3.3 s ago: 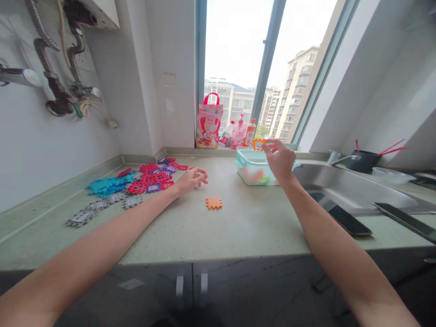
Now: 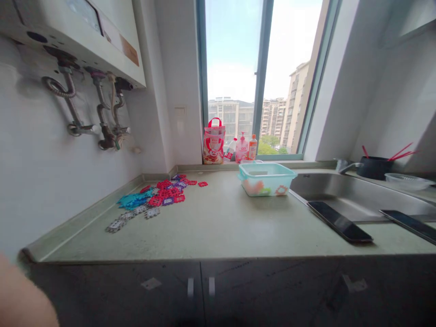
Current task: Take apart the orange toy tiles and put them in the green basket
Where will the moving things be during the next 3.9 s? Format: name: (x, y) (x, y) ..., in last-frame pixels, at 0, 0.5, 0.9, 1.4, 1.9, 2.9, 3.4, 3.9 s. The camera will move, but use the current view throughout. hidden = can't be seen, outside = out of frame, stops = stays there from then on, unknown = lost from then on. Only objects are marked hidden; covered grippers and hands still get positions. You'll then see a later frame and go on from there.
grey toy tiles: (131, 216) (131, 216) (131, 216) (131, 216) (150, 221) (168, 209) (173, 220) (186, 214)

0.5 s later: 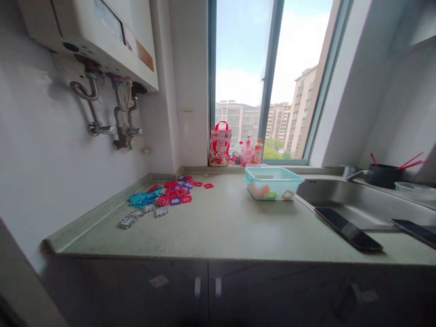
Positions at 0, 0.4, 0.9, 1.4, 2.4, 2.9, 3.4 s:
grey toy tiles: (140, 214) (140, 214) (140, 214) (159, 220) (176, 209) (180, 221) (192, 215)

